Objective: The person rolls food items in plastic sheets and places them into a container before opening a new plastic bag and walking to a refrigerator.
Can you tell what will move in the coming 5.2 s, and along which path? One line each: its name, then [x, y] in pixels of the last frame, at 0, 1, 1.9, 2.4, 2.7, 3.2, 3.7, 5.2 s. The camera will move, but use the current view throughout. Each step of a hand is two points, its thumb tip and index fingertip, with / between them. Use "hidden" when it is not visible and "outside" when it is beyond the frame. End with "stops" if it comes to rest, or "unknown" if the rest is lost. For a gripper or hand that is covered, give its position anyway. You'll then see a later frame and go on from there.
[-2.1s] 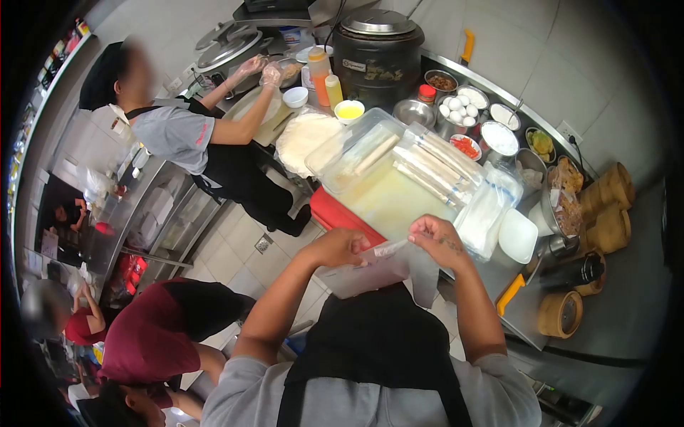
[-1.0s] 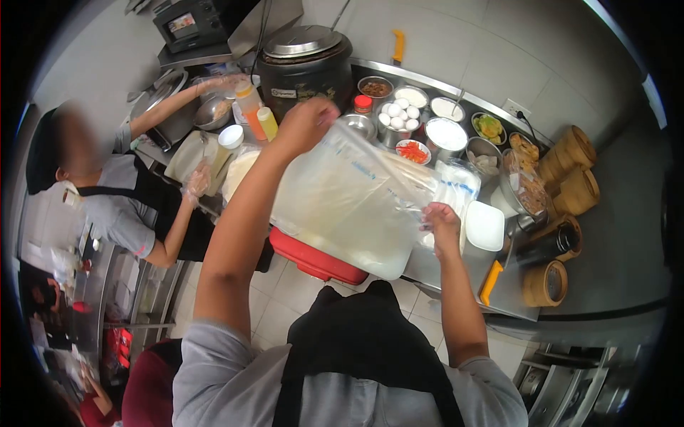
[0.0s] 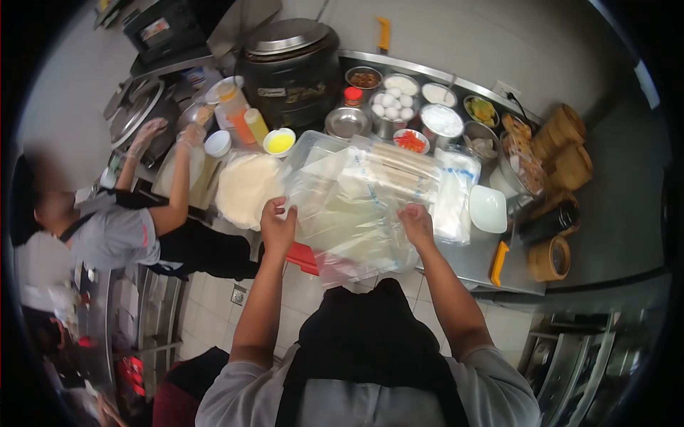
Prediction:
clear plastic sheet with blue print: [353, 222] [373, 204] [380, 204] [381, 206] [379, 207] [379, 207] [382, 204] [373, 203]
left hand: [295, 206]/[285, 199] [343, 150]/[343, 148] [348, 241]/[343, 225] [332, 240]/[333, 236] [341, 243]/[339, 232] [380, 245]/[377, 218] [376, 250]/[362, 221] [380, 255]/[374, 235]
right hand: [398, 209]/[408, 206] [431, 205]/[431, 206] [417, 227]/[430, 222] [408, 240]/[417, 230] [408, 246]/[408, 240] [405, 249]/[409, 241] [394, 237]/[396, 221] [416, 151]/[420, 146]

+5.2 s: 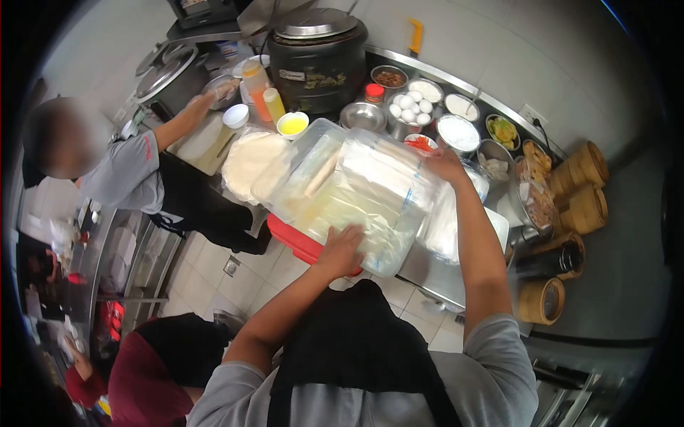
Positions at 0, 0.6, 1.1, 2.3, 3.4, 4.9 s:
clear plastic sheet with blue print: [374, 203] [361, 215] stops
plastic-wrapped bundle of rolls: [389, 168] [377, 175] [374, 200] [374, 200] [374, 200] [390, 173]
left hand: [362, 253]/[361, 233] [313, 288]/[308, 274] [298, 334]/[291, 324] [362, 340]/[350, 329] outside [389, 173]/[384, 188]
right hand: [422, 157]/[429, 153] [396, 172]/[397, 171] [354, 249]/[357, 239] [369, 249]/[368, 233] [384, 182]/[389, 145] [397, 163]/[406, 147]

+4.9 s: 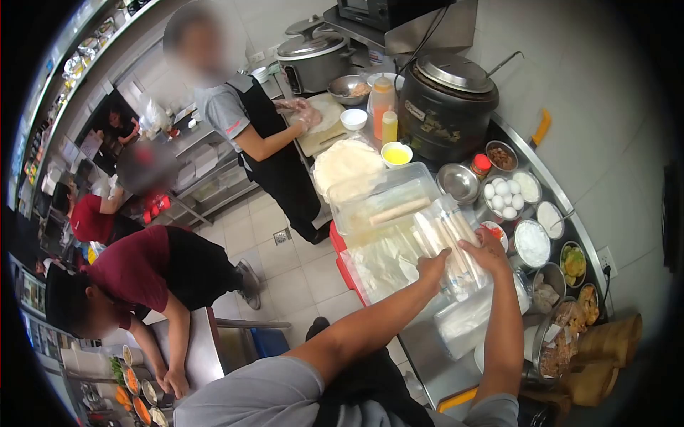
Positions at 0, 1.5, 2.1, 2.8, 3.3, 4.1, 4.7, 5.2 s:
left hand: [448, 246]/[438, 256] [351, 266]/[358, 268] [384, 352]/[366, 349] outside outside unknown
right hand: [459, 241]/[477, 231] [412, 307]/[416, 300] [370, 390]/[372, 394] outside outside outside outside unknown

